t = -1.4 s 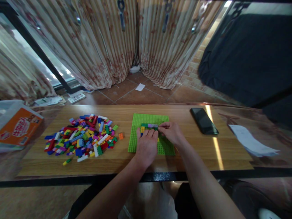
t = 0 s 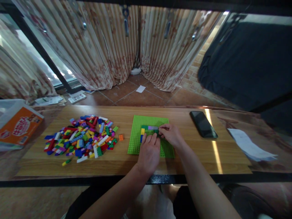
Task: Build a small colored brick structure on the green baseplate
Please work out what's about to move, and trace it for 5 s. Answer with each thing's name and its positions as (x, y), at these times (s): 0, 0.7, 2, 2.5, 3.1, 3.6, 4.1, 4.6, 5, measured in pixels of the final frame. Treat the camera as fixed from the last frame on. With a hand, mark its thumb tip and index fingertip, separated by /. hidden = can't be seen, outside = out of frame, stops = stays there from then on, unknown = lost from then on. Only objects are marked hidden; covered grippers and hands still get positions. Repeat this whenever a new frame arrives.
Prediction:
left hand: (156, 143)/(159, 139) (154, 144)/(157, 137) (154, 144)/(155, 137) (153, 141)/(156, 136) (120, 127)/(122, 121) (94, 121)/(99, 119) (98, 127)/(101, 126) (97, 130)/(102, 128) (95, 130)/(98, 126)
right hand: (159, 130)/(157, 129) (158, 135)/(157, 130) (157, 134)/(157, 129) (157, 132)/(158, 129) (158, 128)/(159, 128) (154, 128)/(156, 128) (151, 130)/(152, 130) stops

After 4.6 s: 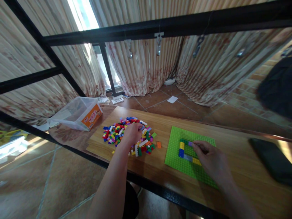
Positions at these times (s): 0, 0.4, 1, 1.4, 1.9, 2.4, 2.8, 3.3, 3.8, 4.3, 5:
long white brick: (143, 123) (143, 123) (143, 123) (145, 124) (146, 125) (148, 127) (158, 132) (191, 150) (201, 154) (196, 154) (197, 156)
left hand: (140, 131)/(143, 130) (138, 130)/(140, 127) (143, 124)/(145, 118) (143, 127)/(146, 125) (144, 129)/(144, 130) (148, 128)/(150, 127) (160, 132)/(161, 133) (191, 145)/(190, 151) (187, 144)/(190, 145) (189, 150)/(193, 151) (188, 151)/(192, 154)
right hand: (193, 144)/(192, 145) (194, 144)/(193, 145) (215, 143)/(212, 143) (212, 143)/(210, 143) (210, 144)/(207, 144) (208, 145)/(206, 145) (203, 145)/(200, 145) (198, 153)/(193, 150) (208, 157)/(203, 157) (202, 157)/(197, 158) (202, 157)/(197, 158)

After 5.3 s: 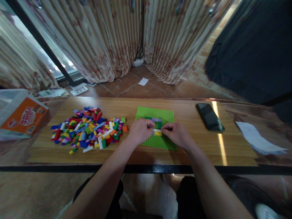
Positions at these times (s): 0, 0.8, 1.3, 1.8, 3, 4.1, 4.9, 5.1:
long white brick: (108, 133) (108, 133) (108, 133) (108, 133) hidden (105, 130) (158, 125) (160, 126)
left hand: (151, 129)/(155, 129) (151, 129)/(155, 132) (150, 128)/(154, 129) (142, 125)/(143, 120) (119, 120)/(123, 115) (106, 132)/(110, 129) (154, 125)/(159, 126) (157, 125)/(162, 126)
right hand: (163, 130)/(160, 132) (164, 130)/(160, 131) (164, 129)/(161, 130) (167, 125)/(165, 126) (165, 123)/(166, 127) (164, 120)/(164, 124) (161, 125)/(157, 123) (163, 126)/(160, 127)

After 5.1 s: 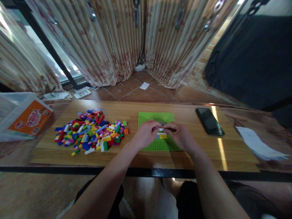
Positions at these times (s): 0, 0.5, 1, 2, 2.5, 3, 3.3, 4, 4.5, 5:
left hand: (158, 129)/(163, 130) (155, 128)/(159, 130) (157, 131)/(160, 131) (156, 130)/(160, 131) (156, 131)/(159, 133) (148, 123)/(151, 123) (147, 124)/(150, 124) (148, 128)/(151, 128) (152, 129)/(154, 128) (158, 134)/(158, 136)
right hand: (164, 130)/(160, 130) (166, 132)/(163, 133) (166, 132)/(164, 133) (167, 131)/(164, 129) (167, 131)/(164, 127) (166, 125)/(167, 123) (158, 128)/(166, 121) (156, 130)/(163, 123) (165, 129)/(165, 127) (164, 131)/(165, 128)

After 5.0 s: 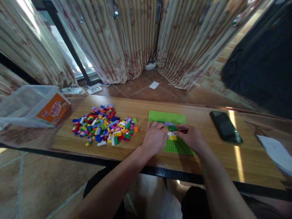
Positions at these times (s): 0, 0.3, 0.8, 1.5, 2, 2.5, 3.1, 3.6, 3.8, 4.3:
small orange brick: (136, 129) (136, 129) (136, 129) (136, 129) (136, 129) (163, 126) (165, 130) stops
left hand: (168, 134)/(168, 136) (172, 141)/(169, 136) (173, 141)/(169, 136) (137, 113)/(142, 111) (126, 111)/(130, 109) (136, 115)/(140, 115) (141, 117)/(144, 117) (142, 117)/(145, 117) (151, 124)/(155, 125) (163, 141)/(167, 136)
right hand: (174, 132)/(175, 129) (175, 131)/(176, 131) (178, 125)/(177, 125) (151, 130)/(148, 127) (136, 132)/(134, 127) (162, 128)/(161, 125) (165, 133)/(162, 130) (167, 130)/(164, 129) (171, 128)/(169, 128) (167, 130)/(165, 131)

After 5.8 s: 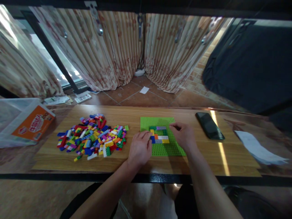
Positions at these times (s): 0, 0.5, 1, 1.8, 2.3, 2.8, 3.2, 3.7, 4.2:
small lime green brick: (127, 128) (127, 128) (127, 128) (144, 129) (155, 130) (160, 133) (159, 132) (156, 132) (156, 132)
left hand: (150, 140)/(154, 135) (134, 128)/(138, 123) (115, 129)/(120, 124) (140, 131)/(144, 124) (154, 133)/(159, 126) (156, 133)/(159, 129) (155, 134)/(159, 128) (149, 132)/(151, 127) (151, 137)/(155, 133)
right hand: (171, 126)/(168, 127) (164, 131)/(163, 132) (161, 130)/(160, 132) (164, 128)/(162, 130) (167, 129)/(164, 131) (167, 129)/(163, 132) (163, 132)/(159, 133) (160, 133)/(156, 136) (160, 131)/(157, 134)

